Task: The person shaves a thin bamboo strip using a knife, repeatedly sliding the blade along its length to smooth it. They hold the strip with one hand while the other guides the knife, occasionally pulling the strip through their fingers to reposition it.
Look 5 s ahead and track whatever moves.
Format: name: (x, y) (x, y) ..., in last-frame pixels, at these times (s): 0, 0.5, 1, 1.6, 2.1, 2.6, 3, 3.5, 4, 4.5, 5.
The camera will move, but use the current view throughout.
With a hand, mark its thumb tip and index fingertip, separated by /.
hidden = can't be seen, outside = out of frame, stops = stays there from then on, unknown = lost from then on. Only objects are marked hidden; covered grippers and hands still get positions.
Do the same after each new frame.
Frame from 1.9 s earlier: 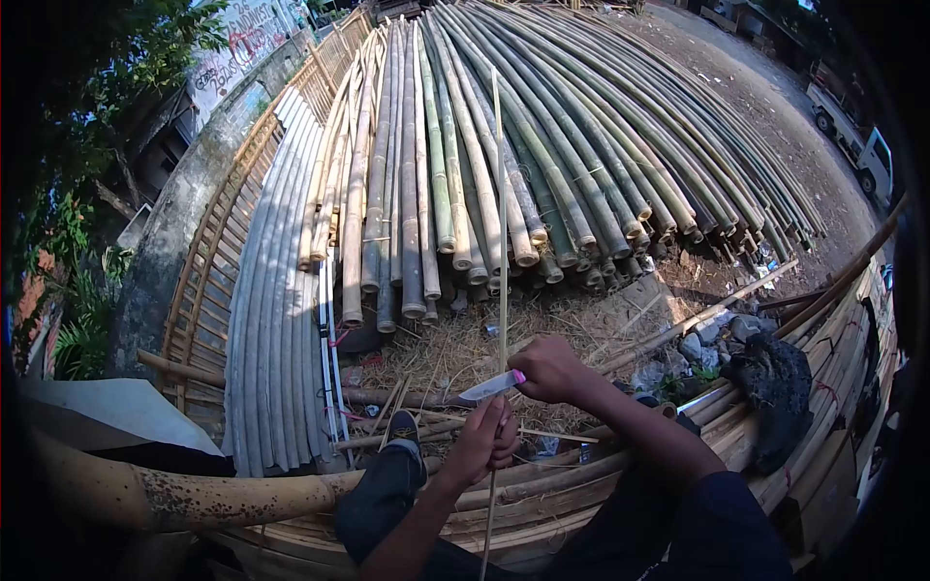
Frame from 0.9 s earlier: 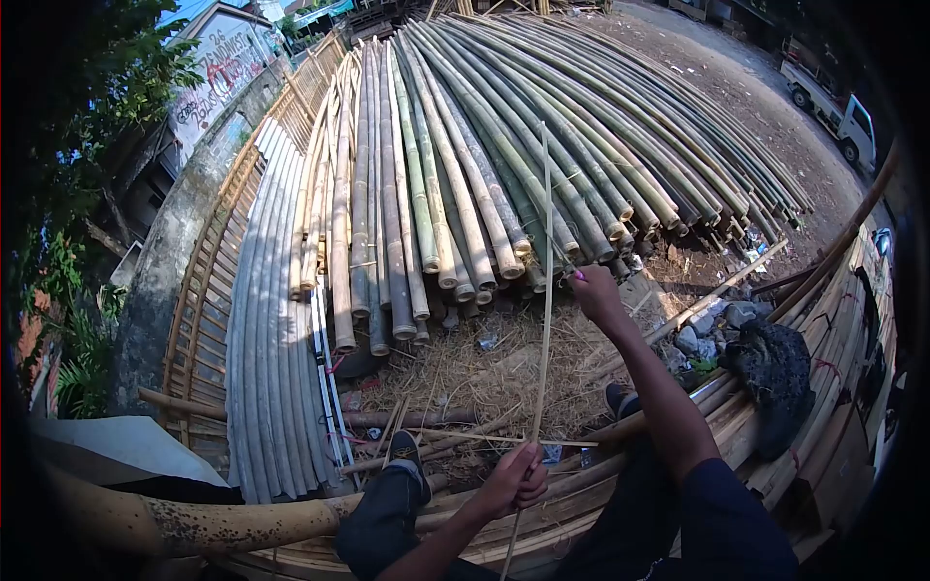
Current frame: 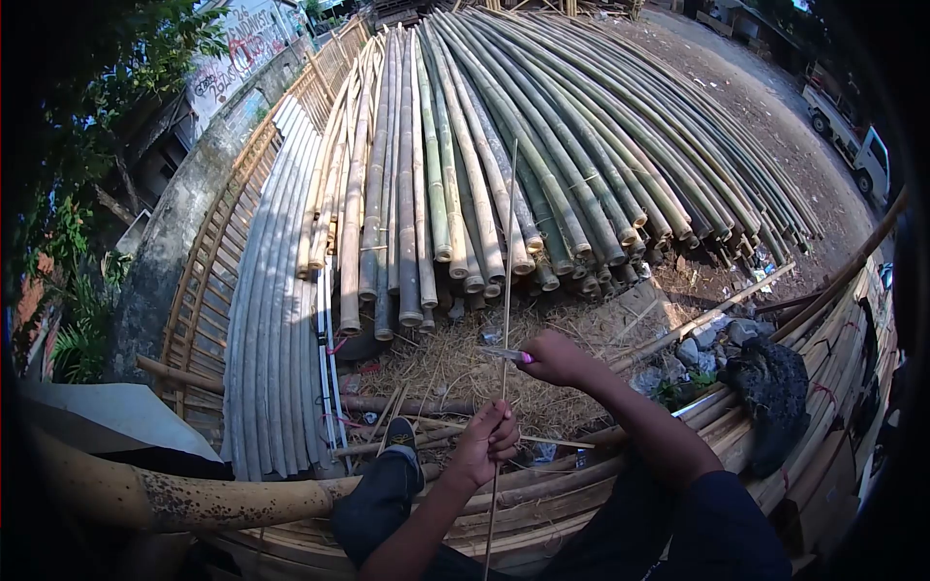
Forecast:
thin bamboo strip: (506, 356) (536, 354) (492, 360) (522, 351) (435, 359) (536, 355) (487, 366) (525, 384) (498, 388) stops
knife with pink handle: (513, 354) (549, 300) (496, 390) (593, 268) (554, 293) (579, 276) (518, 338) (550, 292) (502, 373) (494, 378) (499, 371)
left hand: (496, 398)/(506, 412) (509, 419)/(519, 435) (484, 406)/(497, 427) (501, 407)/(507, 430) (434, 378)/(443, 396) (502, 421)/(505, 448) (475, 388)/(483, 404) (510, 418)/(516, 437) (497, 405)/(503, 423) (494, 410)/(504, 430) (490, 402)/(495, 427)
right hand: (518, 358)/(530, 359) (545, 304)/(559, 313) (499, 385)/(514, 377) (587, 270)/(595, 285) (539, 296)/(542, 306) (557, 289)/(545, 303) (513, 348)/(523, 355) (551, 300)/(559, 309) (513, 363)/(524, 360) (509, 363)/(519, 361) (513, 370)/(523, 366)

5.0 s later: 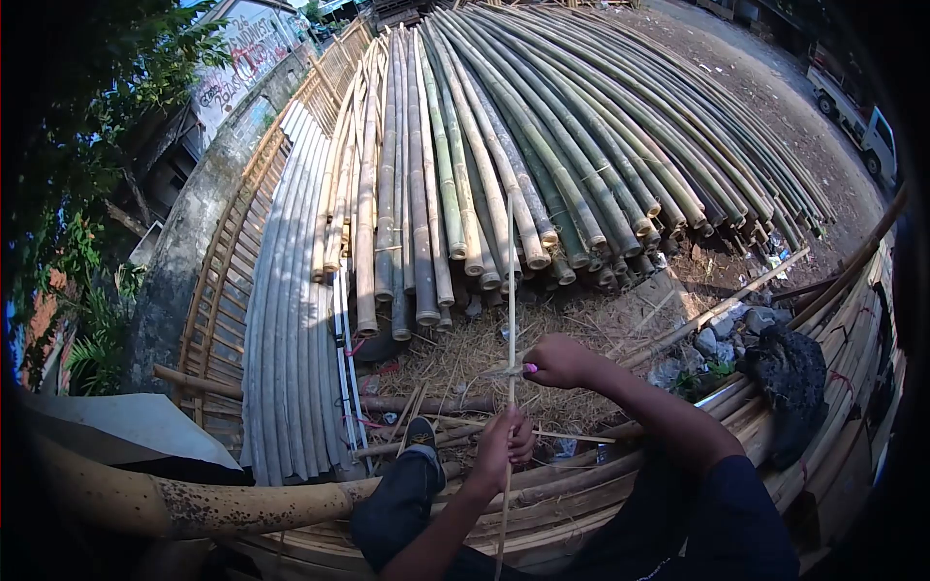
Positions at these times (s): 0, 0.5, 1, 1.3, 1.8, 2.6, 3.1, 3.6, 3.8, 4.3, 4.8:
thin bamboo strip: (511, 386) (514, 381) (532, 382) (523, 387) (514, 390) (532, 395) (549, 400) (542, 399) (513, 394) (516, 402) (513, 402)
knife with pink handle: (517, 369) (524, 344) (555, 307) (524, 351) (517, 375) (574, 289) (570, 287) (556, 284) (546, 309) (516, 377) (518, 364)
left hand: (509, 401)/(514, 426) (507, 402)/(505, 428) (525, 406)/(525, 433) (522, 407)/(525, 432) (520, 406)/(522, 429) (544, 423)/(527, 433) (556, 438)/(541, 448) (542, 410)/(550, 428) (504, 392)/(517, 408) (508, 400)/(521, 413) (508, 401)/(520, 415)
right hand: (531, 367)/(541, 363) (531, 346)/(544, 346) (564, 314)/(573, 316) (539, 345)/(550, 344) (532, 368)/(544, 363) (575, 300)/(586, 306) (575, 298)/(589, 305) (543, 298)/(546, 321) (534, 320)/(542, 337) (531, 371)/(541, 367) (533, 358)/(544, 357)

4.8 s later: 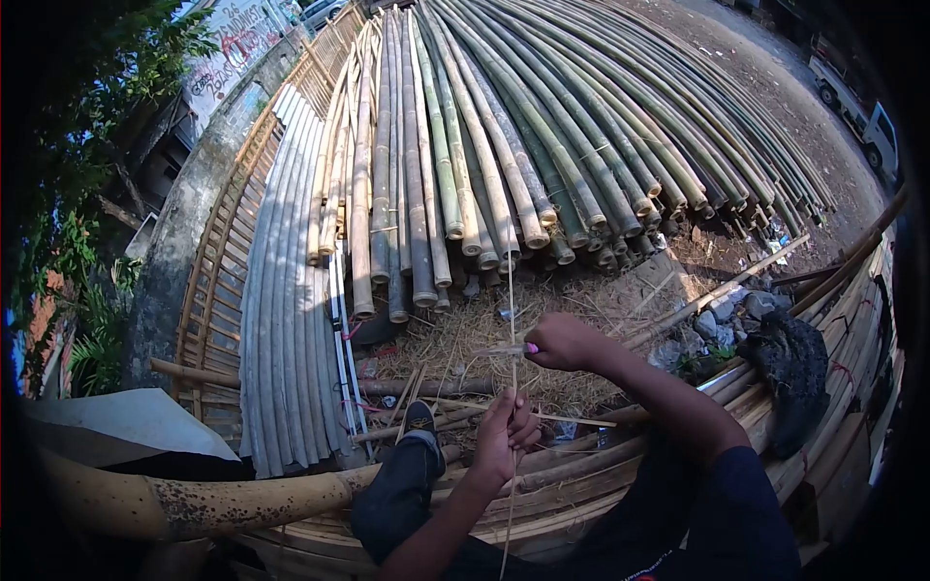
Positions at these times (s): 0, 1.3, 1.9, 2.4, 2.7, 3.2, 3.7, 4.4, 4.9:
thin bamboo strip: (514, 389) (531, 397) (522, 393) (538, 396) (554, 403) (565, 401) (560, 401) (528, 384) (527, 387)
knife with pink handle: (519, 349) (527, 336) (525, 337) (543, 314) (566, 277) (584, 252) (587, 258) (550, 295) (529, 344)
left hand: (509, 388)/(521, 403) (534, 403)/(538, 416) (521, 398)/(530, 412) (536, 404)/(546, 422) (550, 414)/(558, 430) (553, 418)/(563, 436) (554, 418)/(560, 435) (518, 389)/(535, 409) (525, 396)/(539, 414)
right hand: (534, 342)/(546, 340) (546, 328)/(557, 326) (542, 327)/(554, 327) (557, 305)/(568, 305) (576, 287)/(586, 290) (592, 261)/(602, 268) (584, 267)/(599, 273) (561, 295)/(569, 298) (543, 335)/(552, 330)

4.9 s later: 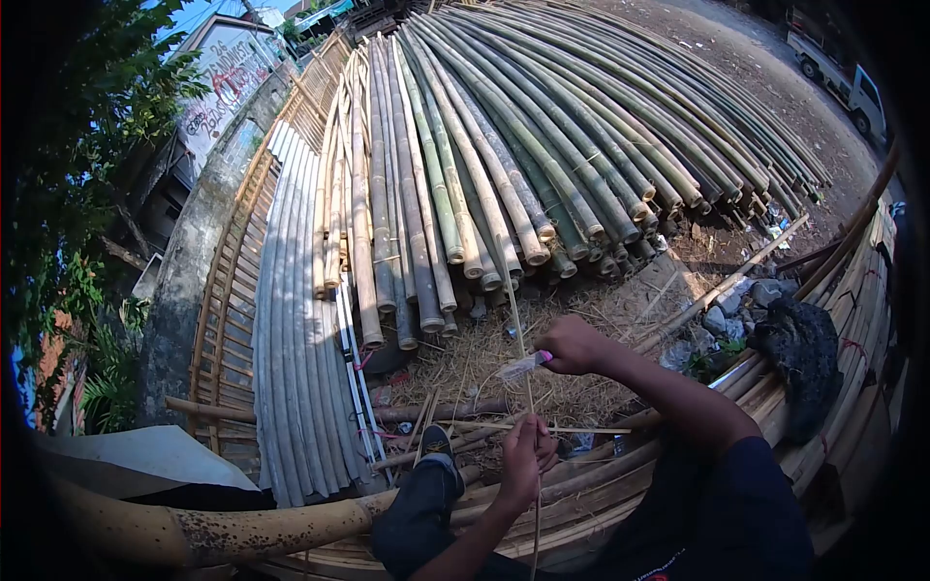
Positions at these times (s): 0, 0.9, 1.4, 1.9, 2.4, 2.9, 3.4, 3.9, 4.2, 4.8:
thin bamboo strip: (530, 404) (557, 415) (560, 414) (568, 414) (587, 412) (546, 402) (564, 407) (562, 407) (562, 411) (526, 427)
knife with pink handle: (530, 362) (565, 289) (568, 293) (580, 276) (641, 235) (553, 303) (590, 264) (596, 246) (591, 251) (570, 283)
left hand: (529, 412)/(544, 428) (551, 422)/(561, 441) (557, 429)/(568, 446) (565, 428)/(574, 447) (581, 436)/(590, 454) (534, 407)/(548, 422) (559, 421)/(566, 435) (562, 418)/(565, 432) (563, 416)/(572, 427) (525, 399)/(550, 408)
right hand: (543, 352)/(552, 346) (576, 292)/(584, 293) (575, 299)/(584, 298) (586, 282)/(594, 284) (639, 241)/(646, 248) (558, 310)/(570, 305) (583, 264)/(591, 278) (583, 253)/(578, 266) (572, 270)/(570, 276) (551, 303)/(553, 307)

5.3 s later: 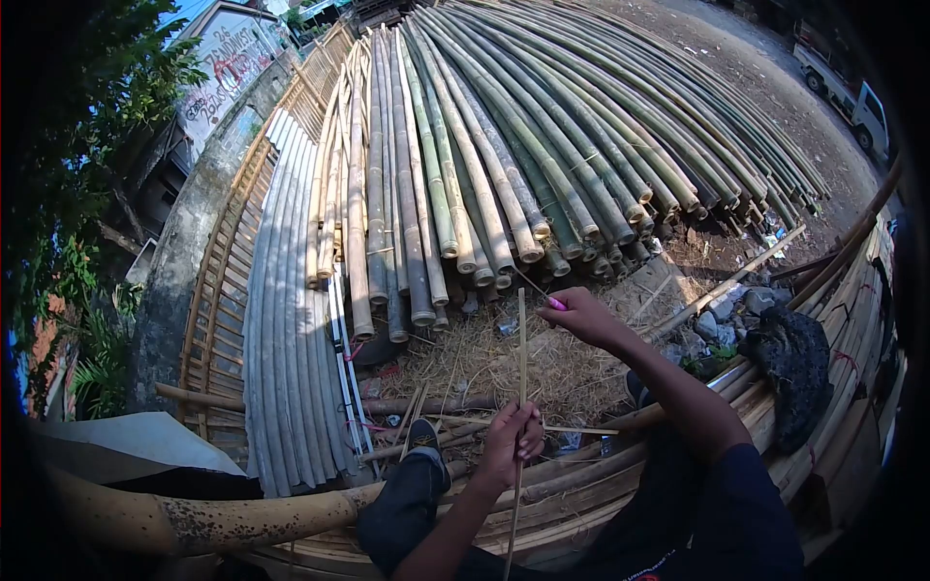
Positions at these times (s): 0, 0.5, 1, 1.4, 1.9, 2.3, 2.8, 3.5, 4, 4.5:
thin bamboo strip: (520, 424) (543, 432) (526, 436) (529, 435) (506, 442) (513, 444) (510, 426) (525, 428) (519, 460) (564, 479)
knife with pink handle: (546, 296) (548, 296) (515, 379) (549, 306) (518, 377) (538, 318) (520, 321) (550, 344) (545, 328) (600, 281)
left hand: (518, 398)/(538, 410) (537, 417)/(549, 434) (521, 414)/(534, 430) (528, 408)/(542, 421) (503, 395)/(513, 407) (509, 403)/(518, 417) (508, 399)/(517, 413) (520, 423)/(529, 443) (516, 399)/(525, 420) (562, 438)/(569, 454)
right hand: (541, 313)/(550, 318) (556, 304)/(573, 308) (525, 369)/(536, 362) (553, 315)/(567, 316) (522, 380)/(534, 374) (538, 323)/(551, 323) (531, 325)/(542, 325) (534, 358)/(534, 350) (542, 339)/(557, 342) (590, 286)/(600, 299)

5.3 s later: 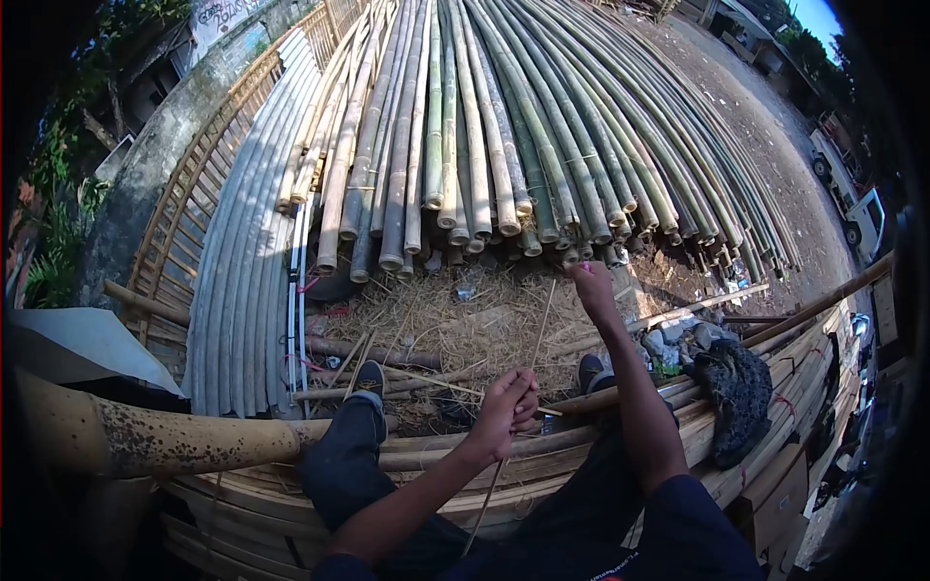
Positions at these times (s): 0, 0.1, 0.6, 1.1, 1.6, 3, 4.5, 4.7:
thin bamboo strip: (516, 415) (499, 408) (495, 418) (490, 410) (498, 411) (516, 411) (530, 414) (518, 418)
knife with pink handle: (581, 263) (549, 284) (526, 293) (512, 337) (540, 293) (543, 272) (570, 267) (570, 261)
left hand: (524, 368)/(530, 384) (508, 352)/(515, 369) (505, 361)/(507, 377) (503, 351)/(508, 362) (508, 351)/(518, 365) (523, 368)/(528, 391) (530, 377)/(535, 389) (526, 370)/(541, 383)
right hand: (564, 265)/(573, 282) (540, 288)/(557, 297) (534, 299)/(545, 304) (508, 336)/(528, 333) (530, 296)/(548, 302) (545, 287)/(554, 295) (571, 274)/(580, 284) (568, 267)/(576, 281)

